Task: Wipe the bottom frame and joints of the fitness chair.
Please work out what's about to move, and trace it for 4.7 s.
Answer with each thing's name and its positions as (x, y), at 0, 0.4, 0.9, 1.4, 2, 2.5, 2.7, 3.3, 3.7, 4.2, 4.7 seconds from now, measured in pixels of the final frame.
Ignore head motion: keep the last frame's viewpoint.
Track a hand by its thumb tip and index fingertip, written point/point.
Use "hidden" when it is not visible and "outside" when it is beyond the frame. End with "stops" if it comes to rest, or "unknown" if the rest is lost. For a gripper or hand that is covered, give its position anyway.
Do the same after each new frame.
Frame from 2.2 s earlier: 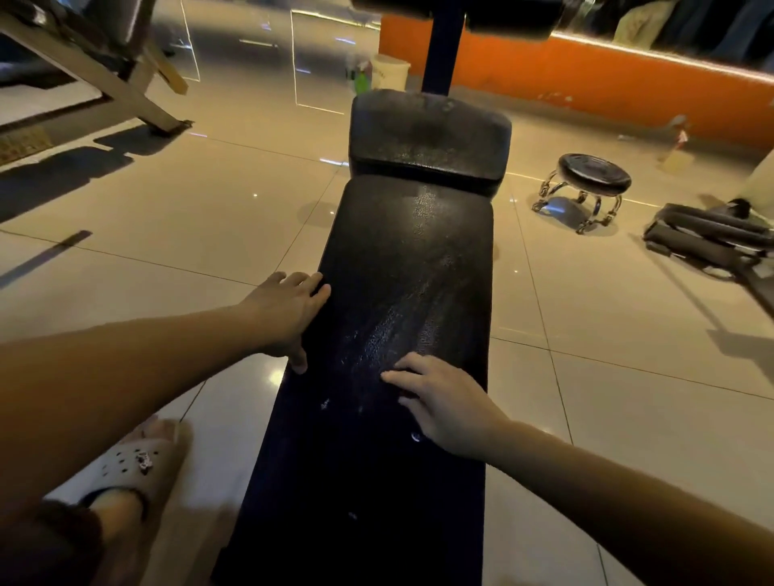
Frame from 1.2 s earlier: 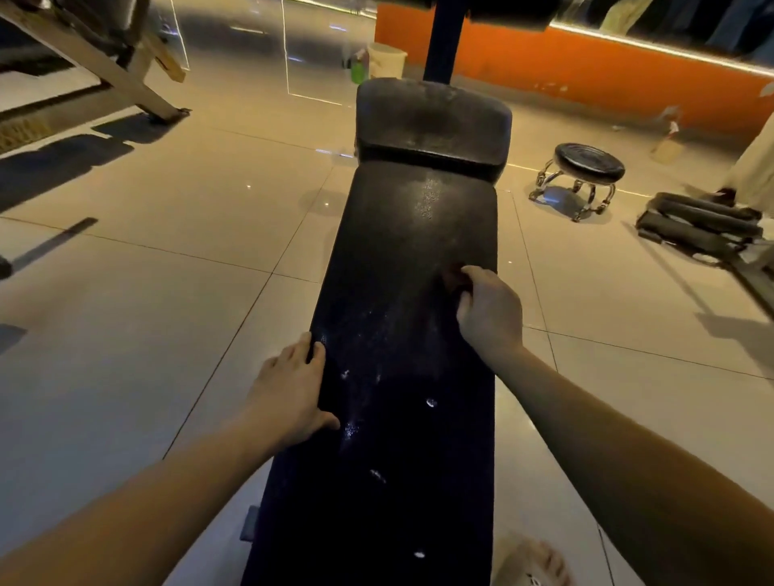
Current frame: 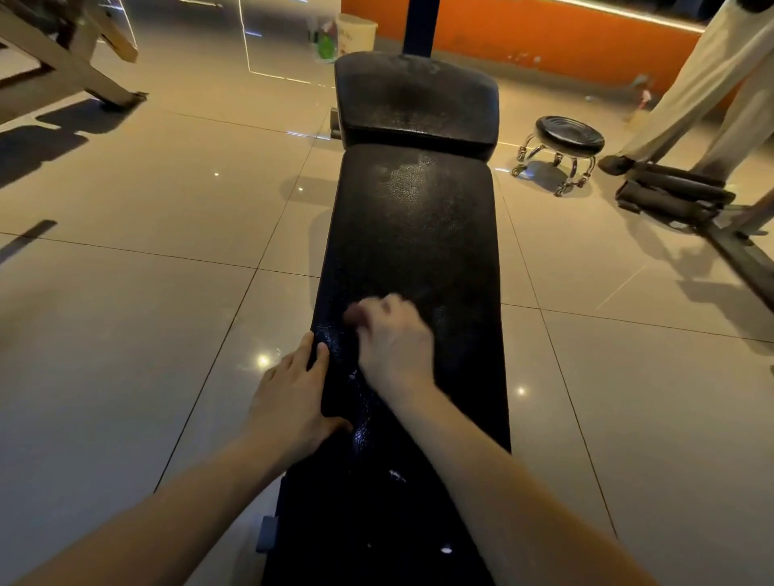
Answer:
dark red cleaning cloth: (356, 315) (445, 294) (441, 315) (440, 393) (451, 347) (449, 340) (423, 369) (341, 429) (331, 433) (330, 415) (328, 417)
left hand: (357, 418)/(324, 331) (361, 422)/(325, 333) (362, 425)/(325, 335) (364, 430)/(326, 337) (364, 430)/(325, 338) (364, 426)/(326, 334) (352, 435)/(328, 336) (334, 428)/(309, 333) (332, 419)/(307, 334) (330, 417)/(307, 340) (331, 423)/(300, 348)
right hand: (365, 331)/(368, 308) (449, 308)/(456, 296) (446, 330)/(454, 318) (445, 408)/(447, 391) (449, 353)/(453, 339) (451, 351)/(450, 338) (427, 381)/(428, 367) (364, 443)/(348, 425) (347, 446)/(338, 426) (352, 426)/(339, 407) (349, 423)/(336, 403)

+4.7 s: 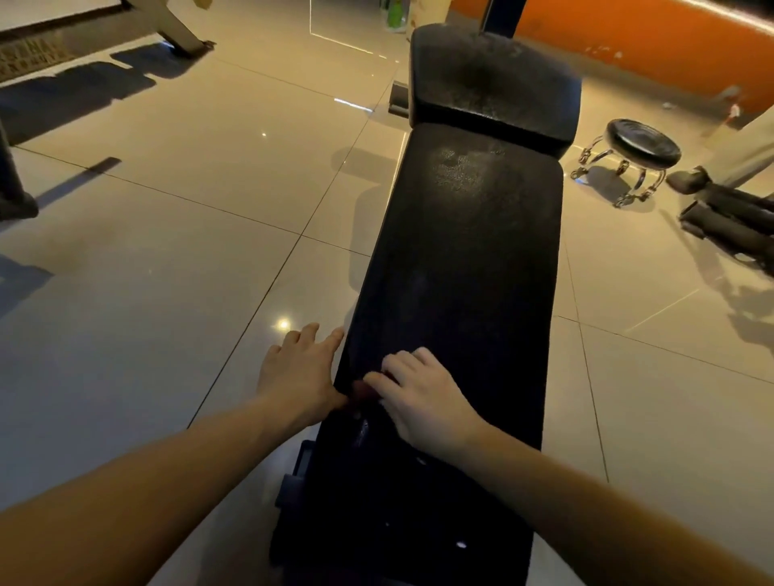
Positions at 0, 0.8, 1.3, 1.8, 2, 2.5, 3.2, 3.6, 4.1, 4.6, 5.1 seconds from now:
dark red cleaning cloth: (362, 391) (470, 297) (498, 418) (504, 437) (334, 492) (358, 547) (496, 540) (514, 543) (509, 561) (577, 472) (520, 430)
left hand: (362, 398)/(342, 320) (366, 408)/(335, 337) (365, 410)/(348, 337) (355, 442)/(347, 366) (354, 437)/(346, 367) (356, 440)/(345, 370) (355, 438)/(345, 368) (356, 435)/(345, 363) (354, 437)/(344, 369) stops
right hand: (382, 401)/(371, 380) (471, 310)/(481, 298) (496, 430)/(507, 424) (505, 441)/(519, 436) (334, 515)/(348, 494) (352, 569)/(368, 555) (495, 549)/(514, 543) (510, 551)/(530, 552) (507, 566)/(526, 568) (568, 479)/(588, 468) (526, 452)/(526, 428)

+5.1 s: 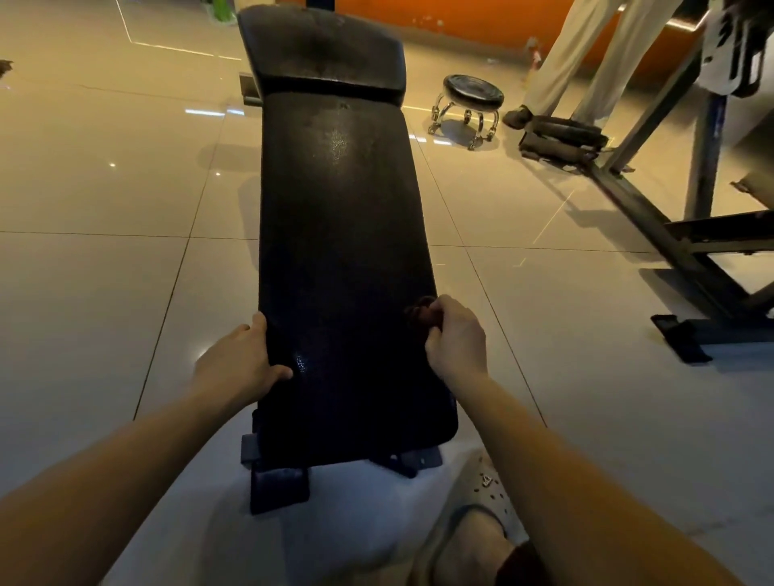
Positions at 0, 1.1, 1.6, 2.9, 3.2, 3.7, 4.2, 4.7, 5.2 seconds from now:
dark red cleaning cloth: (424, 314) (271, 496) (337, 470) (406, 456) (379, 465) (411, 464) (391, 489) (494, 431) (464, 403)
left hand: (293, 369)/(270, 320) (283, 445)/(277, 373) (288, 450)/(292, 379) (331, 445)/(318, 383) (392, 420)/(381, 347) (391, 438)/(379, 351) (396, 441)/(382, 350) (396, 452)/(373, 372) (446, 400)/(420, 342)
right hand: (433, 328)/(428, 311) (285, 484)/(287, 485) (355, 461)/(347, 467) (435, 457)/(432, 450) (395, 457)/(391, 458) (433, 452)/(431, 450) (396, 479)/(403, 485) (496, 412)/(507, 413) (460, 385)/(458, 391)

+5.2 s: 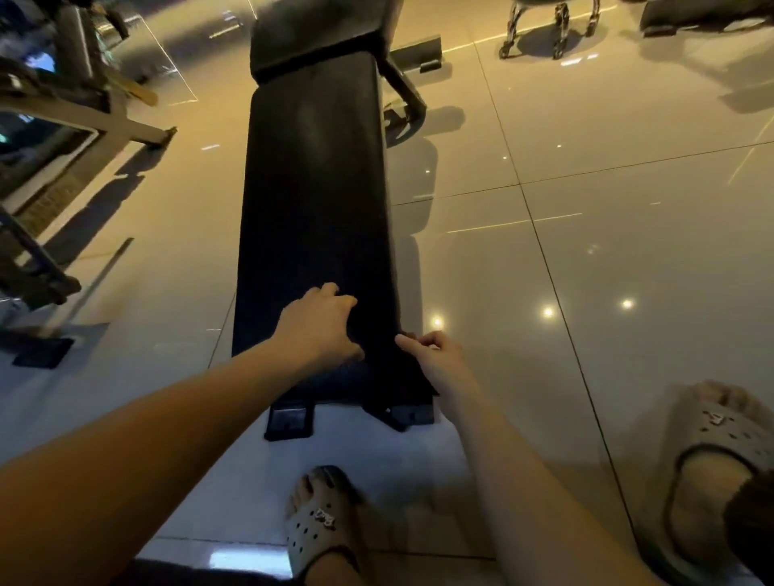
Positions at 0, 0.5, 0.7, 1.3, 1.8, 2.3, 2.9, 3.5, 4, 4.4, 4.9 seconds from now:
dark red cleaning cloth: (411, 359) (422, 356) (417, 362) (410, 312) (412, 334) (412, 346) (409, 285) (409, 306) (418, 345) (414, 331) (413, 324)
left hand: (369, 353)/(355, 297) (382, 321)/(361, 245) stops
right hand: (402, 340)/(409, 346) (415, 336)/(418, 341) (408, 342)/(412, 342) (404, 296)/(409, 301) (402, 316)/(406, 321) (405, 326)/(407, 328) (399, 269)/(402, 276) (399, 294)/(399, 300) (402, 332)/(402, 339) (402, 319)/(400, 325) (401, 308)/(402, 309)

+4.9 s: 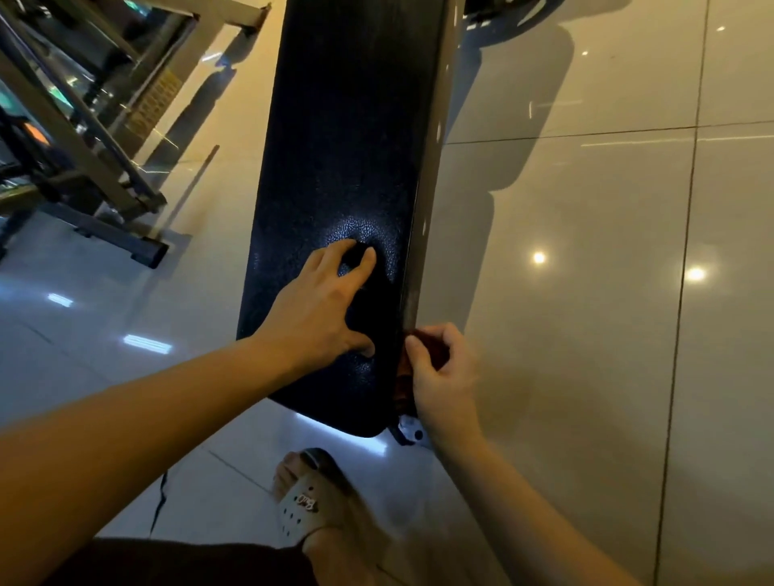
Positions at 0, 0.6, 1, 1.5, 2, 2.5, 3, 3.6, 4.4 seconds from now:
dark red cleaning cloth: (418, 365) (420, 332) (422, 353) (445, 342) (424, 347) (421, 321) (437, 316) (436, 219) (433, 228)
left hand: (380, 347)/(372, 241) (381, 346)/(373, 241) (383, 346)/(374, 240) (381, 348)/(374, 241) (378, 350)/(373, 241) (380, 352)/(374, 243) (376, 352)/(370, 238) (400, 279)/(382, 159) (404, 269)/(397, 146)
right hand: (410, 338)/(410, 341) (414, 309)/(412, 313) (417, 329)/(414, 336) (472, 311)/(466, 314) (421, 328)/(430, 331) (433, 306)/(445, 310) (440, 283)/(453, 276) (432, 190)/(432, 193) (429, 200)/(427, 199)

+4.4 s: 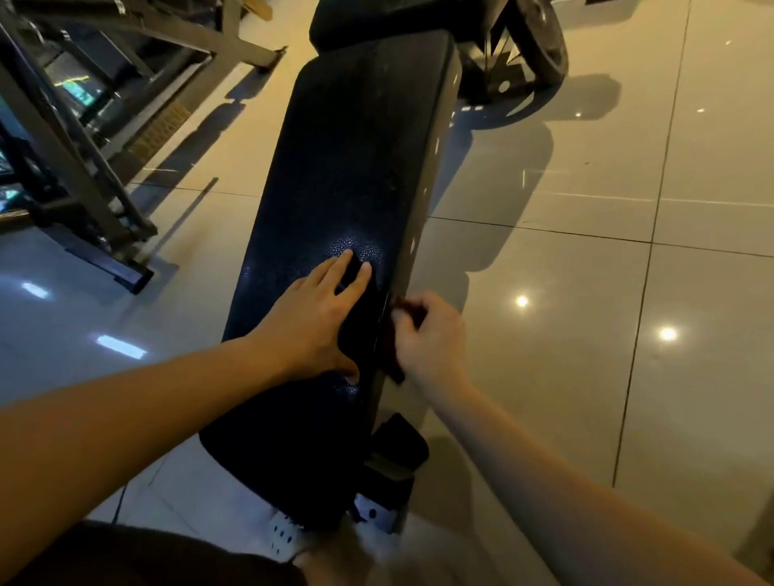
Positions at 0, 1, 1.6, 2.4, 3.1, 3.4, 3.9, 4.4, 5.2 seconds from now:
dark red cleaning cloth: (398, 335) (402, 333) (409, 289) (408, 289) (413, 292) (428, 245) (419, 247) (410, 277) (422, 233)
left hand: (366, 371)/(371, 257) (367, 371)/(372, 255) (367, 376)/(372, 257) (369, 373)/(373, 254) (367, 375)/(374, 242) (370, 374)/(376, 238) stops
right hand: (397, 307)/(395, 308) (403, 303)/(401, 303) (414, 263)/(412, 264) (410, 260)/(413, 257) (407, 270)/(404, 267) (429, 231)/(422, 228) (420, 241)/(416, 237) (411, 269)/(407, 265) (418, 233)/(415, 230)

